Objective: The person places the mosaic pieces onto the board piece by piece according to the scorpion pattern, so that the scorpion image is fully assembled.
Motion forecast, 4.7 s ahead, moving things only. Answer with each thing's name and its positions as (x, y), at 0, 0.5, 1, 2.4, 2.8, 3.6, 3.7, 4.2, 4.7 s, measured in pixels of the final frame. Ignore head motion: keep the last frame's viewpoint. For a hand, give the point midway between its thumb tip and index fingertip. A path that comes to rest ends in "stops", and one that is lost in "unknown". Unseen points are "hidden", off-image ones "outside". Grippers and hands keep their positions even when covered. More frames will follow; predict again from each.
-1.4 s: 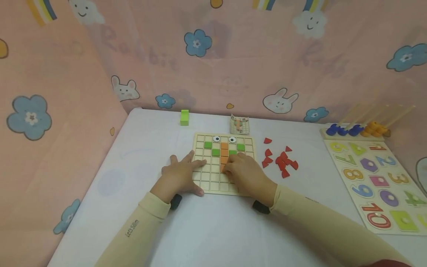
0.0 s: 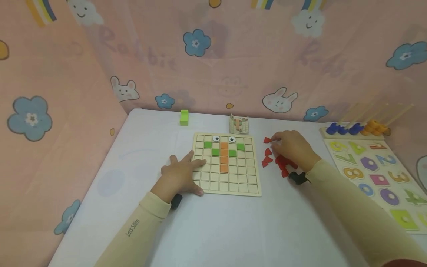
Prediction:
red quarter-circle tile: (267, 140) (266, 140) (265, 140) (232, 160) stops
red quarter-circle tile: (268, 152) (268, 152) (268, 152) (268, 152) (268, 151) (268, 151) (268, 151) (266, 151) (223, 144)
right hand: (277, 144) (272, 147) (271, 147) (238, 163) (251, 157) (276, 154) (276, 155) (274, 153) (230, 147)

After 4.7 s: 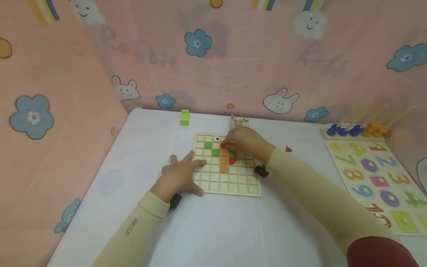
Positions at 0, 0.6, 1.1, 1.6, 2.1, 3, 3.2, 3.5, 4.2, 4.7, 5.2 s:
red quarter-circle tile: (269, 160) (269, 160) (269, 160) (269, 160) (267, 161) (267, 158) (267, 158) (266, 156) (215, 158) stops
right hand: (231, 147) (226, 146) (248, 138) (275, 138) (273, 160) (275, 161) (276, 160) (274, 159) (222, 161) (224, 163) (225, 164)

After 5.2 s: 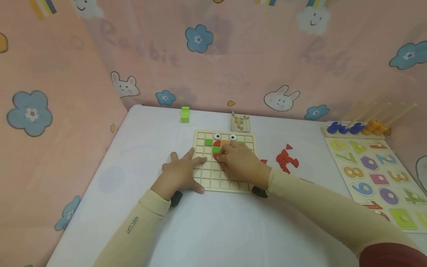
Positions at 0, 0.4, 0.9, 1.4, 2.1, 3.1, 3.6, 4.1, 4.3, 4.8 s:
red quarter-circle tile: (283, 164) (283, 164) (283, 164) (283, 164) (275, 168) (233, 144) stops
right hand: (225, 162) (228, 158) (278, 152) (287, 170) (278, 171) (240, 149) (263, 134) (292, 152) (293, 154) (290, 152)

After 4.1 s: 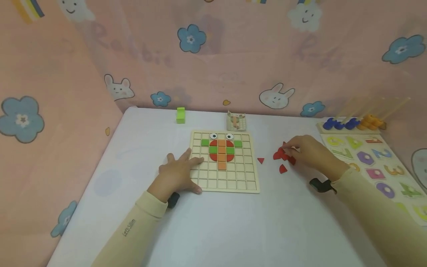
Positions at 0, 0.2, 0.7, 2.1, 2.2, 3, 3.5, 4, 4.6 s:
red quarter-circle tile: (281, 150) (281, 150) (280, 147) (238, 138) stops
right hand: (289, 150) (290, 152) (286, 150) (245, 141) (246, 141) (274, 140) (290, 160) (292, 162) (295, 165)

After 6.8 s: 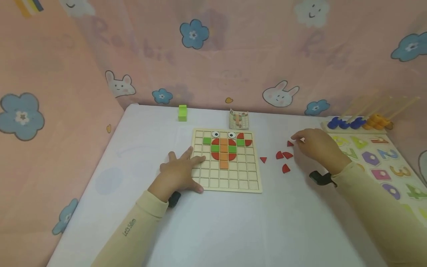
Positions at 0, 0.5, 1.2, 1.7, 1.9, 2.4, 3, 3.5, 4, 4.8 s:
red quarter-circle tile: (288, 155) (288, 155) (285, 147) (225, 131) (214, 129) (204, 134) stops
red quarter-circle tile: (280, 155) (280, 155) (280, 155) (280, 155) (280, 155) (280, 155) (280, 155) (280, 155) (279, 155) (267, 144)
right hand: (298, 141) (293, 152) (289, 151) (232, 134) (220, 132) (211, 135) (214, 136) (271, 129) (284, 157) (269, 149)

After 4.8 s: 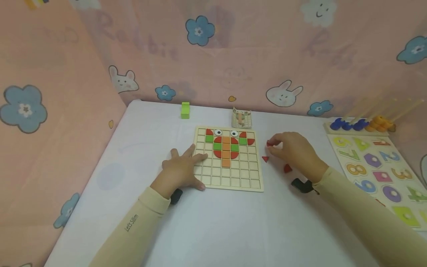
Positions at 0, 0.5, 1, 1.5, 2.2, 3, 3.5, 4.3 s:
red quarter-circle tile: (270, 144) (207, 137) (200, 137) stops
red triangle tile: (290, 145) (290, 145) (290, 145) (290, 145) (289, 146) (288, 146) (238, 172) (234, 175)
right hand: (272, 149) (213, 140) (209, 139) (211, 139) (275, 135) (292, 148) (245, 173) (242, 177)

